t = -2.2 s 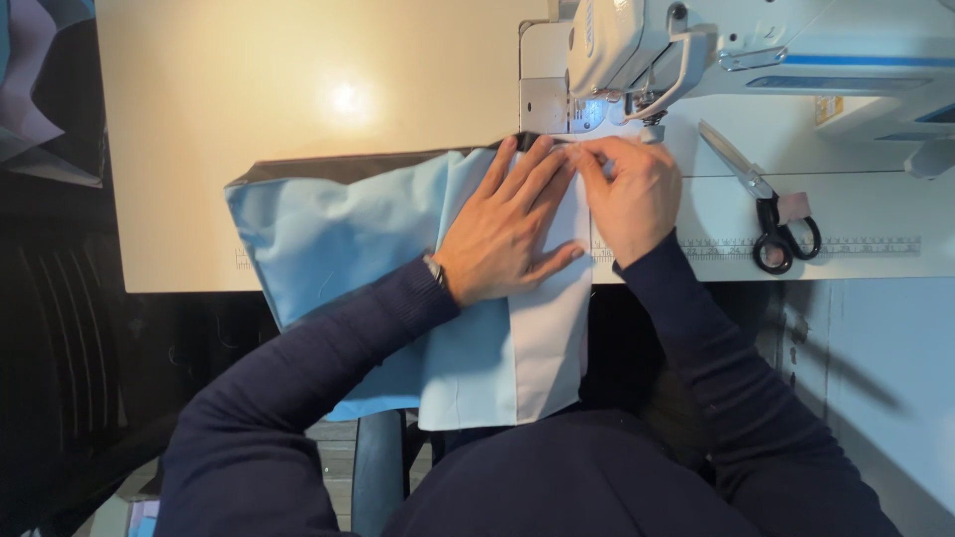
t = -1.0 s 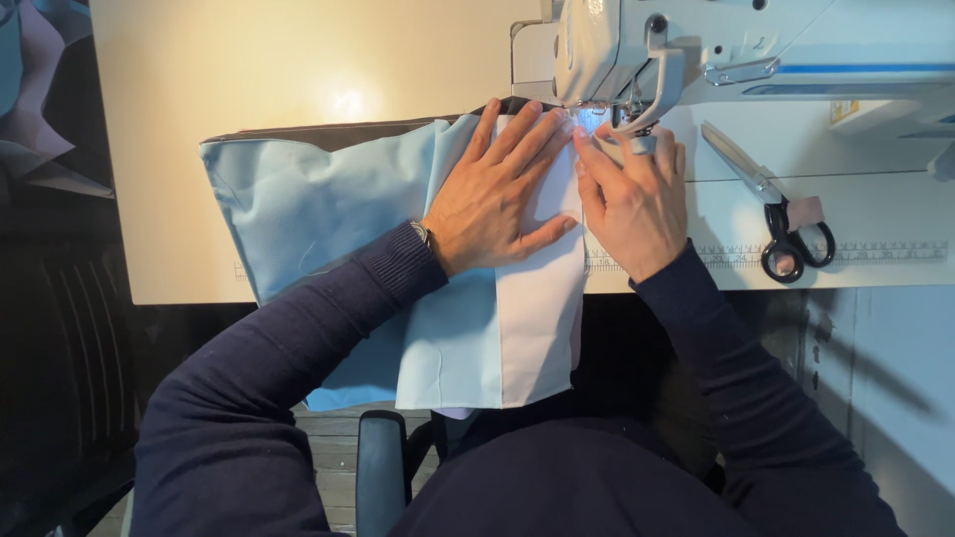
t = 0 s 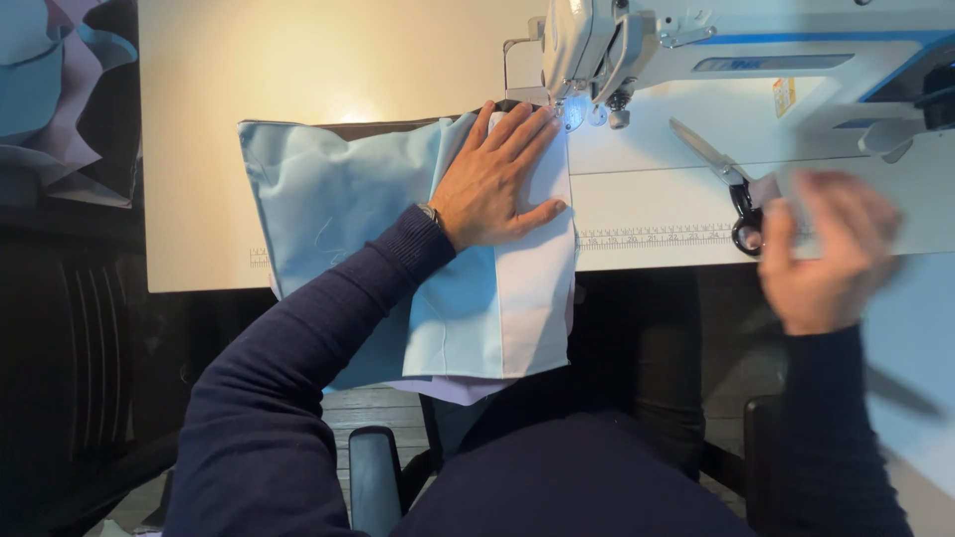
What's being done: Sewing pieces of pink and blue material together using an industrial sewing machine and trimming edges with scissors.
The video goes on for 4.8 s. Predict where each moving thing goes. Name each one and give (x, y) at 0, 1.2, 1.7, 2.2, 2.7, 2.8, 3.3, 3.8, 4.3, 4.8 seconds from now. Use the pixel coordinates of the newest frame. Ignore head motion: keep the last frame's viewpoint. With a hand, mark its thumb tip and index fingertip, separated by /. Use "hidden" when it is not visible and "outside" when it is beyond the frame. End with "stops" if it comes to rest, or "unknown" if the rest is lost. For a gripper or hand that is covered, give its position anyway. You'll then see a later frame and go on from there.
left hand: (559, 205)/(551, 120) (558, 208)/(550, 130) (559, 211)/(556, 131) (557, 211)/(553, 132) (538, 155)/(543, 123) (535, 122)/(535, 111) (544, 122)/(530, 115) (539, 133)/(540, 123) (506, 93)/(504, 64) (550, 233)/(551, 156)
right hand: (779, 210)/(787, 189) (854, 208)/(868, 190) (855, 217)/(854, 200) (821, 224)/(836, 218) (616, 278)/(629, 235) (549, 295)/(558, 235) (516, 313)/(529, 241) (515, 314)/(528, 242) (515, 318)/(527, 243) (585, 308)/(586, 313)

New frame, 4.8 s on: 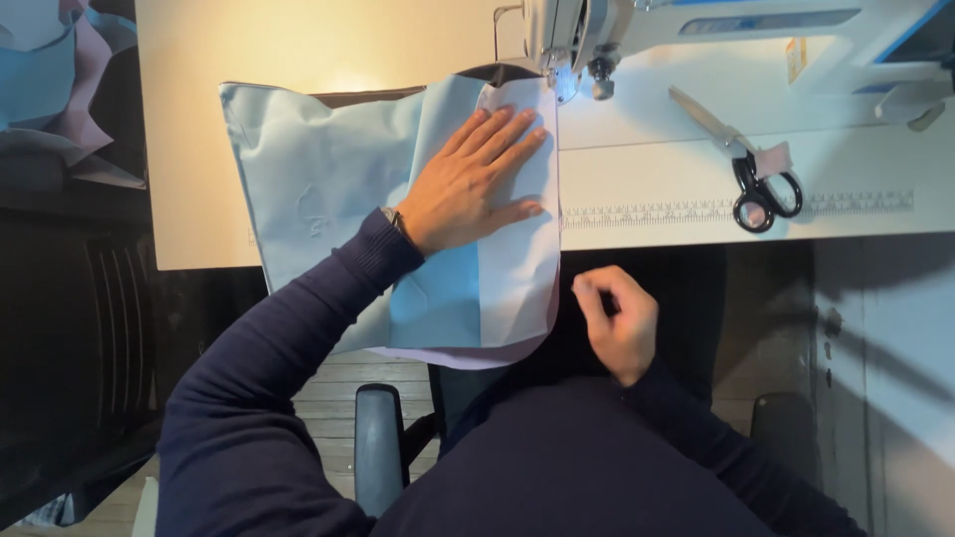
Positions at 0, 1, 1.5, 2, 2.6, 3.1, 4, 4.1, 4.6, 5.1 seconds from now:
blue and pink fabric piece: (400, 218) (408, 215) (409, 206) (407, 205) (404, 195) (407, 187) (409, 181) (410, 177) (412, 174) (410, 169)
left hand: (539, 207)/(540, 127) (541, 221)/(545, 91) (543, 216)/(548, 86) (542, 214)/(540, 82) (541, 206)/(535, 77) (500, 304)/(520, 249) (540, 334)/(544, 258) (554, 344)/(540, 251) (550, 274)/(534, 208) (546, 280)/(537, 204)
right hand: (576, 284)/(577, 290) (551, 285)/(533, 294) (547, 285)/(530, 293) (546, 281)/(537, 296) (551, 279)/(542, 298) (555, 274)/(549, 293) (559, 266)/(543, 271) (559, 266)/(543, 269) (562, 264)/(544, 269) (565, 257)/(541, 262)

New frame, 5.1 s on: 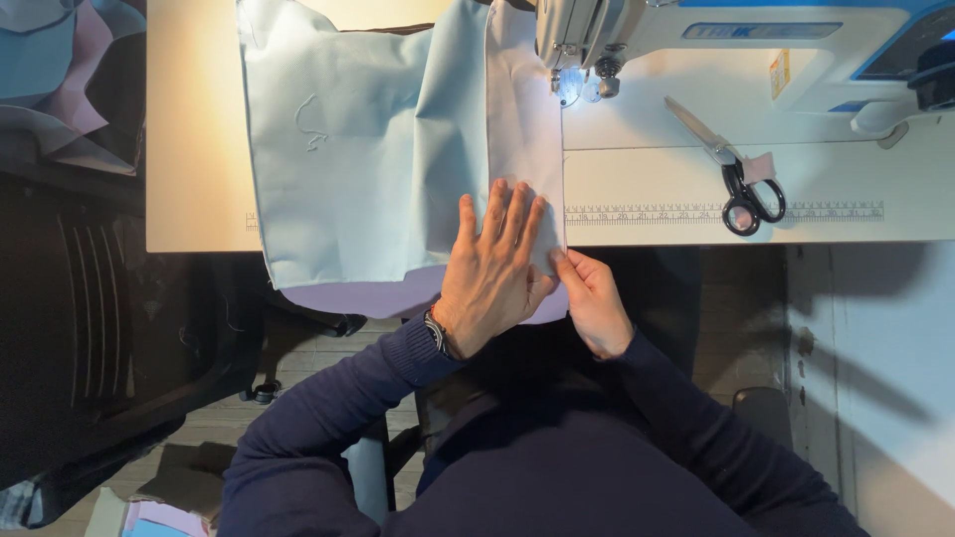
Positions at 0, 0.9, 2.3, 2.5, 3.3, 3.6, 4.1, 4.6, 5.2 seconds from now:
blue and pink fabric piece: (406, 155) (405, 139) (401, 142) (393, 137) (389, 128) (388, 123) (387, 108) stops
left hand: (539, 273)/(533, 195) (522, 270)/(520, 204) (513, 260)/(538, 215) (516, 263)/(542, 217) (516, 278)/(541, 210) (515, 279)/(543, 207) (516, 271)/(542, 197) (512, 273)/(537, 194) (524, 276)/(539, 197)
right hand: (558, 253)/(533, 257) (550, 251)/(526, 261) (539, 260)/(519, 270) (542, 257)/(521, 263) (568, 271)/(563, 276) (611, 80)/(632, 41) unknown

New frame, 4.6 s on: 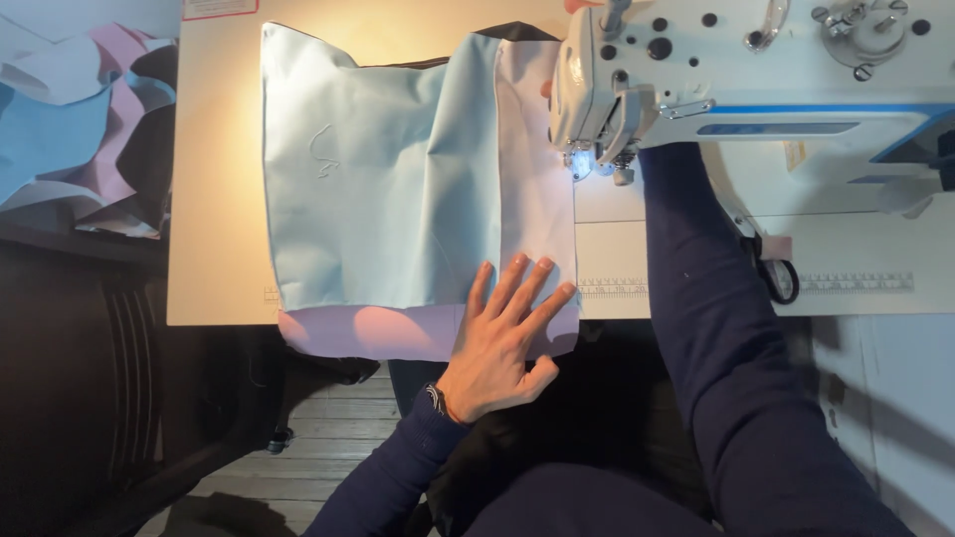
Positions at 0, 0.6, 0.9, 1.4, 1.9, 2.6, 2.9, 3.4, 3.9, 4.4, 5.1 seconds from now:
blue and pink fabric piece: (421, 194) (423, 200) (423, 201) (433, 195) (435, 176) (424, 157) (429, 148) (431, 146) (424, 145) (430, 136) (424, 83)
left hand: (546, 358)/(569, 281) (558, 359)/(572, 284) (561, 359)/(573, 286) (570, 369)/(583, 294) (570, 347)/(583, 270) (575, 317)/(580, 239) (575, 278)/(583, 228) (569, 279)/(585, 231) (571, 282)/(580, 232) (572, 281)/(580, 225) (576, 251)/(582, 198)

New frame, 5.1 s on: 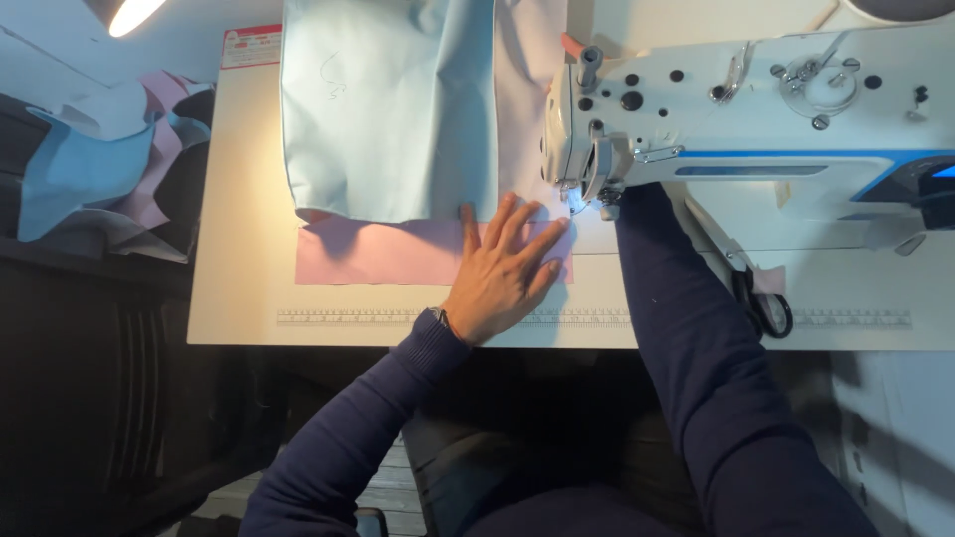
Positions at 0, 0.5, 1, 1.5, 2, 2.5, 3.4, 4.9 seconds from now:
blue and pink fabric piece: (425, 119) (431, 114) (427, 127) (425, 142) (430, 144) (430, 145) (426, 157) (427, 160)

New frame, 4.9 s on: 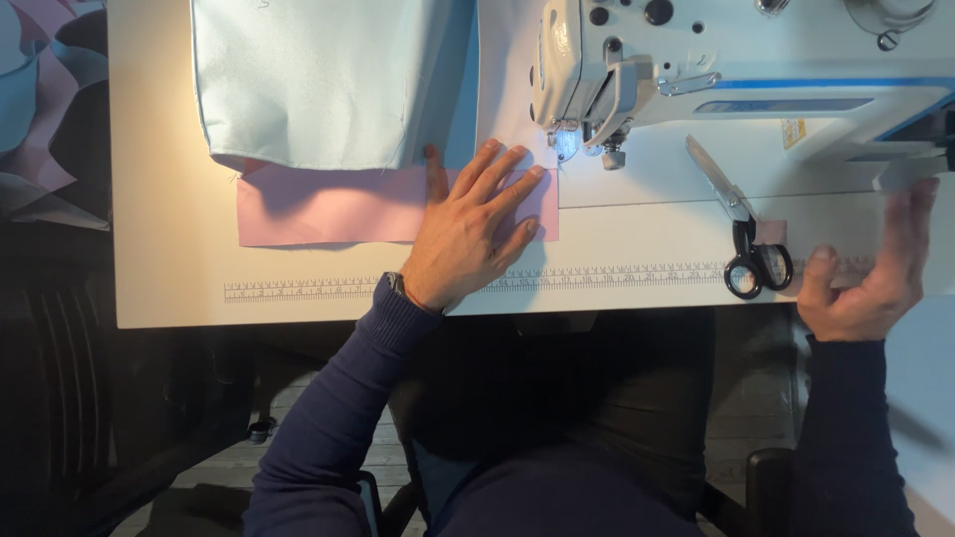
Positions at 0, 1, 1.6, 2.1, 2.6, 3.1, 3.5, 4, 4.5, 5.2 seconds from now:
blue and pink fabric piece: (376, 87) (376, 87) (297, 188) (306, 211) (308, 207) (306, 214) (291, 211) (291, 211) (291, 211) (309, 205)
black-handled scissors: (743, 221) (743, 221) (715, 273) (554, 344) (481, 310) (480, 314) (683, 257) hidden hidden (636, 256)
left hand: (531, 226)/(535, 170) (527, 246)/(526, 191) (462, 318)/(452, 265) (441, 315)/(446, 280) (442, 311)/(443, 271) (446, 312)/(444, 274) (402, 412)/(380, 385) unknown

